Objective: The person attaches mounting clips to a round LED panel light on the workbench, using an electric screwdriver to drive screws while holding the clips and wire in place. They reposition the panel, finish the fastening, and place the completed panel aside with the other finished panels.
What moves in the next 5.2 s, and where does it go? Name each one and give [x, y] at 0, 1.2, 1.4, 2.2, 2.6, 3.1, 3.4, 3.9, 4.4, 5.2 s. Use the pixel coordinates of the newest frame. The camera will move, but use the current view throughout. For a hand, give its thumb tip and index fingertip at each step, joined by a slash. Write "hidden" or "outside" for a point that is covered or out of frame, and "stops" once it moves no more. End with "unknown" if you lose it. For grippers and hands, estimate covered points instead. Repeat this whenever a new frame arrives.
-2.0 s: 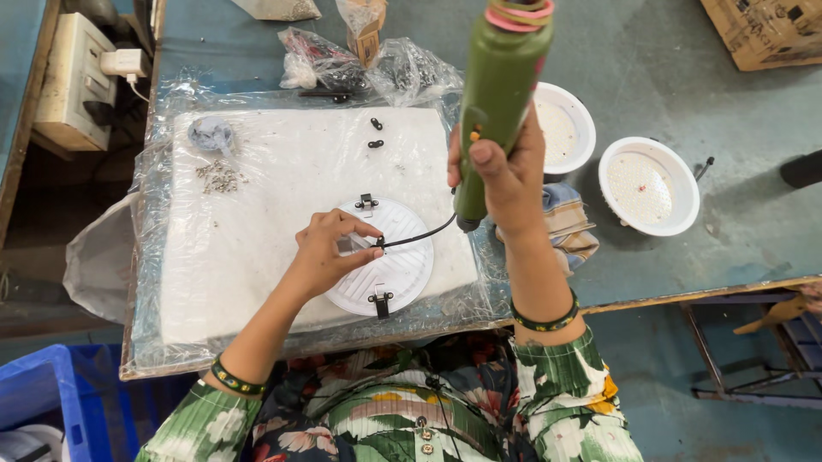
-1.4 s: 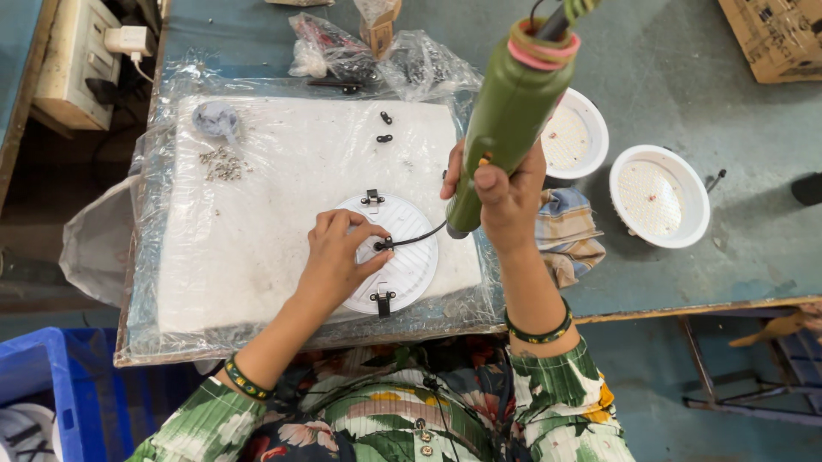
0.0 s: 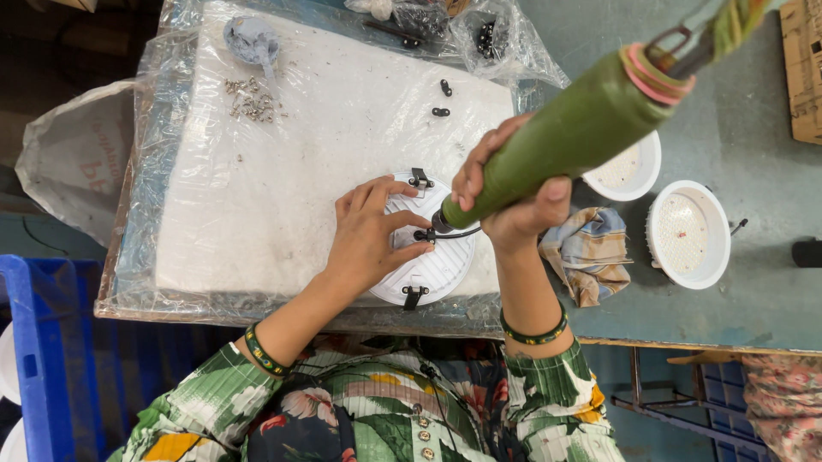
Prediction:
green electric screwdriver: [560, 141] [566, 223] [583, 266] [578, 252] [569, 244] [576, 234] [575, 235] [588, 302] [671, 298] [695, 209]
round white LED panel light: [416, 240] [431, 265] [425, 275] [421, 273] [423, 271] [425, 270] [425, 261] [432, 282] [441, 288] [446, 284]
small black cable clip: [429, 235] [438, 256] [441, 267] stops
left hand: [425, 253]/[423, 232] [438, 276]/[436, 258] [432, 293]/[438, 264] [430, 294]/[435, 272] [433, 291]/[435, 269] [435, 292]/[437, 271] [434, 283]/[436, 264] [445, 303]/[447, 267] [450, 308]/[452, 267] [450, 298]/[455, 264]
right hand: [563, 186]/[499, 146] [572, 243]/[503, 202] [601, 286]/[522, 228] [597, 273]/[524, 224] [488, 234]/[510, 218] [487, 225]/[514, 215] [487, 225]/[522, 208] [494, 272]/[521, 258] [546, 262]/[575, 246] [608, 186]/[631, 155]

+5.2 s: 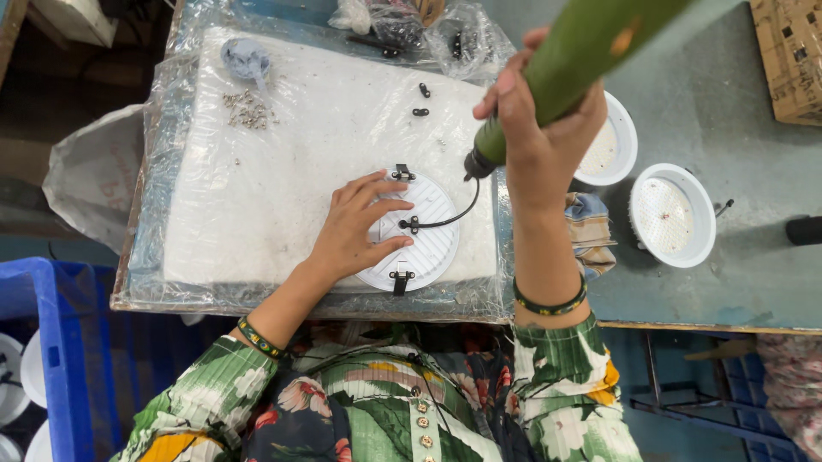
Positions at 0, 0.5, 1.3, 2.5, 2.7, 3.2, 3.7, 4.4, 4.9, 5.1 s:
green electric screwdriver: [565, 64] outside stops
round white LED panel light: [403, 230] [404, 221] [418, 281] [511, 225] [512, 225] [508, 226] [577, 119] stops
round white LED panel light: [601, 139] [601, 139] [601, 139] [583, 118] [584, 105] [466, 82] [368, 191] [365, 208] stops
small black cable clip: [414, 225] [406, 215] [426, 269] hidden hidden hidden hidden hidden hidden hidden
left hand: [409, 244]/[410, 209] [401, 216]/[397, 176] [369, 247]/[380, 225] [581, 147]/[593, 140] [596, 123]/[597, 112] [413, 130]/[408, 117] [307, 209]/[313, 206] [313, 225]/[300, 184] [354, 227]/[371, 218] [383, 226]/[384, 212]
right hand: [506, 75]/[527, 47] [449, 143]/[515, 89] [440, 313]/[435, 300] [552, 246]/[536, 240] [554, 245]/[538, 238] [561, 243]/[543, 229] [591, 130]/[577, 123] [407, 271]/[424, 234] [405, 265]/[422, 228] [409, 262]/[424, 226]

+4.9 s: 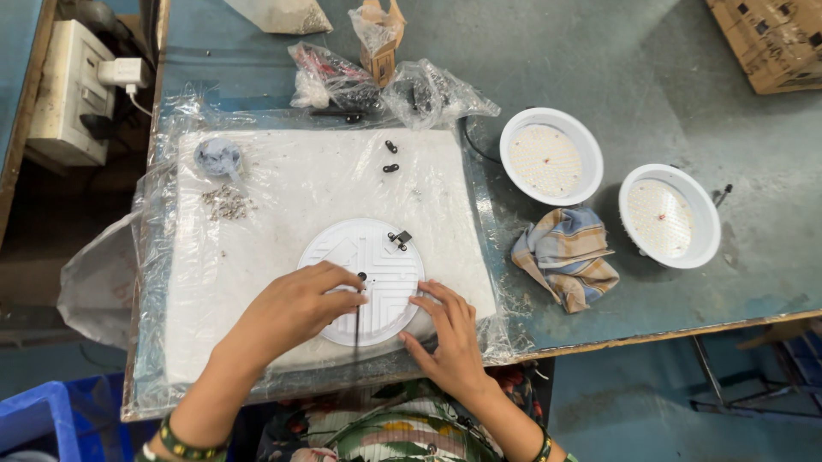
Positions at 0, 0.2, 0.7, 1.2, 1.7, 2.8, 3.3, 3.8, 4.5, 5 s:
left hand: [345, 313]/[360, 300] [375, 304]/[373, 289] [360, 294]/[361, 266] [358, 304]/[351, 253] [351, 296]/[338, 243] [363, 295]/[355, 236] [362, 296]/[365, 236] [358, 300]/[366, 239] [326, 270]/[325, 239] [326, 261]/[331, 242]
right hand: [405, 337]/[413, 298] [409, 333]/[416, 295] [406, 342]/[411, 311] [401, 357]/[414, 311] [393, 382]/[405, 333] [451, 303]/[452, 300] [447, 305]/[453, 302] [444, 309]/[441, 290] [386, 346]/[382, 301] [417, 309]/[402, 276]

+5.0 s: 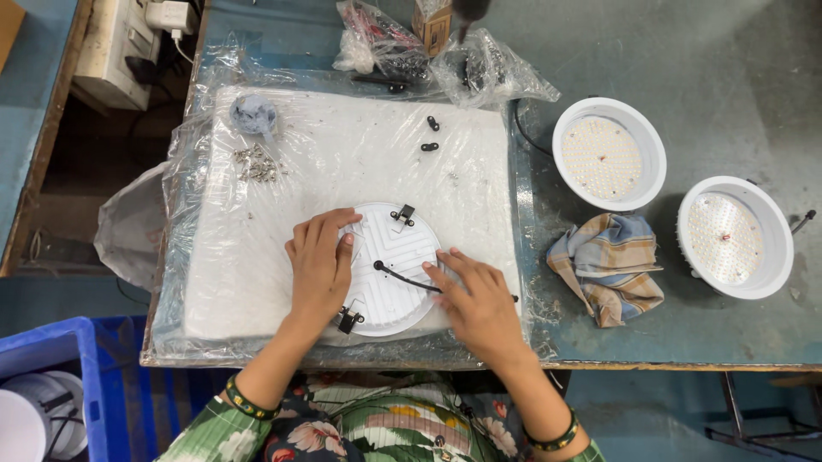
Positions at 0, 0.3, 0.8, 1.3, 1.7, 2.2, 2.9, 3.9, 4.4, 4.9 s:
green electric screwdriver: [470, 9] [470, 9] [470, 9] [470, 9] [470, 9] [470, 9] [470, 9] [470, 9] [470, 9] [551, 96]
round white LED panel light: [379, 268] [380, 265] [380, 266] [395, 260] [399, 266] [394, 269] [397, 271] [396, 266] stops
small black cable clip: [429, 146] [429, 146] [410, 142] [349, 207] [396, 253] [397, 266] [395, 268] [401, 267] [409, 249] [409, 255]
left hand: [349, 237]/[357, 218] [388, 213]/[382, 187] [415, 151]/[424, 137] [363, 209]/[359, 202] [404, 255]/[397, 243] [387, 278]/[392, 268] [391, 285]/[394, 255] [399, 281]/[398, 259] [407, 264]/[404, 246] [408, 269]/[405, 250]
right hand: [437, 299]/[426, 263] [399, 328]/[424, 264] [401, 327]/[424, 264] [436, 310]/[435, 246] [441, 312]/[443, 248] [435, 317]/[441, 252] [433, 320]/[440, 254] [443, 303]/[453, 248] [387, 55]/[393, 21] unknown

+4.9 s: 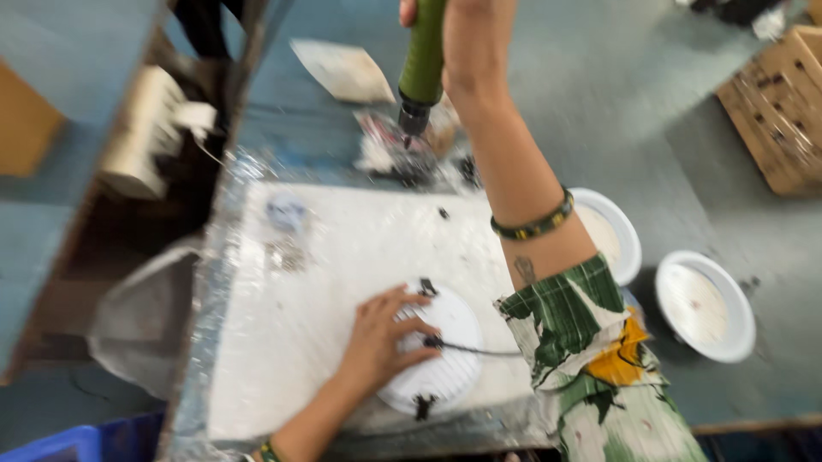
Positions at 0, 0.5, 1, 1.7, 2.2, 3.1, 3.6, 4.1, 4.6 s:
green electric screwdriver: [488, 134] [636, 291] [591, 278] [590, 286] [570, 264] [565, 273] [569, 277] [587, 304] [595, 320]
small black cable clip: [434, 341] [444, 346] [444, 347] [446, 347] [448, 347] stops
left hand: [434, 356]/[430, 336] [443, 362]/[439, 343] [444, 363]/[439, 344] [447, 364]/[442, 344] [447, 364]/[438, 339] [448, 363]/[443, 342] [449, 364]/[444, 343] [449, 365]/[445, 344] [444, 351]/[447, 339]

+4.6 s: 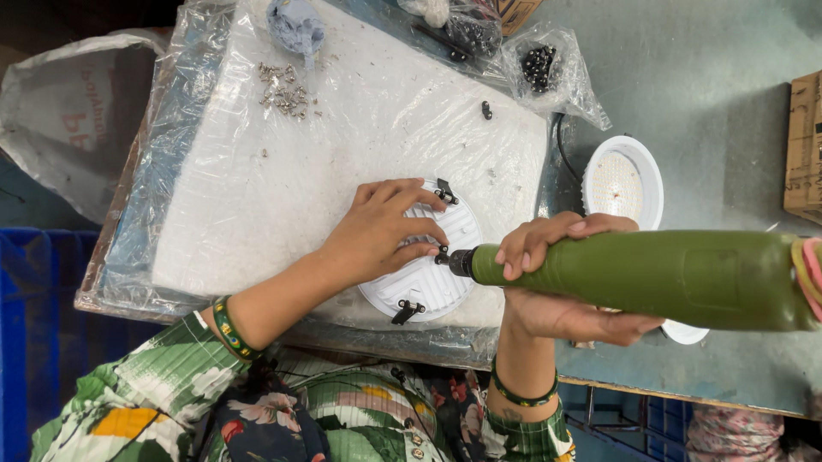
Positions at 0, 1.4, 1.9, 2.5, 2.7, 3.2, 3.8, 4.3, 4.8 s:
green electric screwdriver: [642, 273] [637, 311] [653, 299] [659, 289] [643, 283] [637, 280] [641, 282] [633, 281] [605, 260]
left hand: [433, 256]/[440, 244] [436, 262]/[442, 255] [430, 261]/[442, 248] [426, 258]/[432, 242] [426, 257]/[428, 248] [425, 259]/[433, 253] [428, 259]/[429, 251] [429, 260]/[432, 244] [433, 284]/[441, 224]
right hand: [675, 340]/[578, 243] [643, 373]/[577, 257] [660, 369]/[586, 255] [674, 353]/[596, 250] [656, 344]/[582, 244] [652, 340]/[577, 240] [657, 350]/[578, 240] [644, 345]/[572, 239] [623, 317]/[552, 223]

